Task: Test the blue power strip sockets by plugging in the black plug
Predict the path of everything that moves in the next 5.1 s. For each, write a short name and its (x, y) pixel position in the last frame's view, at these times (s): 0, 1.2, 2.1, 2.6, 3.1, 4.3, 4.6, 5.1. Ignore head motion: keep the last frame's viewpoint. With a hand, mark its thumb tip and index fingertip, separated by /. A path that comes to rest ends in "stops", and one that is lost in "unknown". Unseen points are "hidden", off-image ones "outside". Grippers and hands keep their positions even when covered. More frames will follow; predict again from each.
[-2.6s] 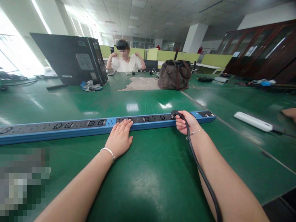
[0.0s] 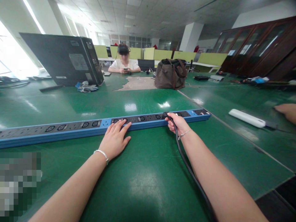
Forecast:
black plug with cable: (165, 115) (191, 111) (187, 112) (186, 112) (185, 111) (185, 111) (185, 111) (216, 88)
right hand: (168, 114)/(167, 119) (194, 109)/(195, 114) (190, 110)/(190, 115) (189, 109)/(189, 114) (187, 109)/(188, 114) (188, 109)/(188, 114) (188, 110)/(188, 114) (218, 87)/(215, 99)

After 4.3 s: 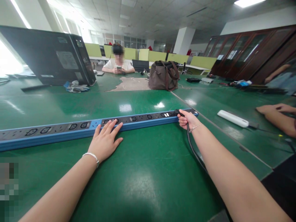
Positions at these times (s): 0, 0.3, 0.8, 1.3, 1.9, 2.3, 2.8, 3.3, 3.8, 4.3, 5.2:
black plug with cable: (177, 112) (177, 112) (204, 91) (186, 111) (182, 112) (183, 112) (183, 112) (183, 112) (183, 112) (183, 111) (197, 93)
right hand: (179, 111)/(179, 116) (180, 111)/(180, 116) (206, 90)/(203, 101) (188, 110)/(189, 114) (185, 110)/(187, 114) (184, 110)/(186, 114) (185, 110)/(187, 115) (185, 110)/(187, 115) (184, 110)/(187, 115) (185, 110)/(187, 115) (200, 92)/(202, 99)

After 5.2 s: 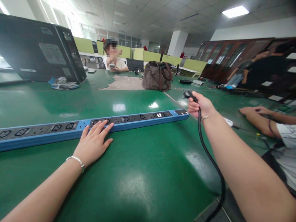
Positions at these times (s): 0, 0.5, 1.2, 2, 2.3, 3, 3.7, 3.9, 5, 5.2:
black plug with cable: (188, 94) (172, 110) (170, 112) (169, 113) (169, 113) (169, 113) (169, 113) (169, 113) (160, 109) (152, 112)
right hand: (191, 94)/(192, 101) (174, 109)/(175, 114) (172, 110)/(173, 114) (171, 112)/(173, 117) (171, 112)/(174, 117) (171, 111)/(172, 117) (171, 111)/(171, 116) (172, 111)/(171, 116) (164, 106)/(164, 113) (155, 110)/(154, 116)

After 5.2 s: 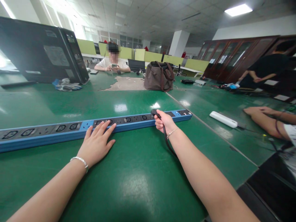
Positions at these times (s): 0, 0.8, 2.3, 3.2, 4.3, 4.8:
black plug with cable: (154, 112) (152, 115) (152, 115) (163, 106) (118, 117) (117, 120)
right hand: (157, 110)/(156, 117) (154, 113)/(153, 119) (154, 113)/(154, 121) (168, 104)/(165, 114) (121, 114)/(117, 122) (119, 116)/(115, 123)

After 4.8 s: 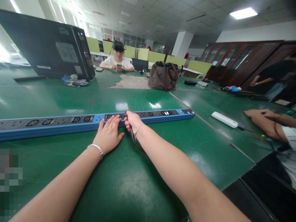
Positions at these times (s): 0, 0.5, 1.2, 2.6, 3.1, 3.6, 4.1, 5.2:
black plug with cable: (127, 115) (127, 115) (129, 114) (128, 115) (129, 114) (130, 114) (98, 95) (101, 116)
left hand: (122, 132)/(122, 119) (121, 133)/(122, 120) (128, 114)/(130, 124) (130, 113)/(132, 121) (131, 113)/(132, 121) (131, 112)/(132, 119) (96, 94)/(97, 105) (100, 115)/(98, 123)
right hand: (128, 112)/(125, 118) (127, 110)/(126, 122) (148, 123)/(147, 114) stops

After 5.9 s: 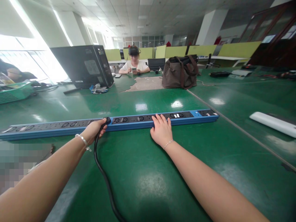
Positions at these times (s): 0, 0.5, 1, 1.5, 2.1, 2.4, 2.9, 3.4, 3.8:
black plug with cable: (107, 121) (107, 121) (91, 121) (75, 122) (80, 122) stops

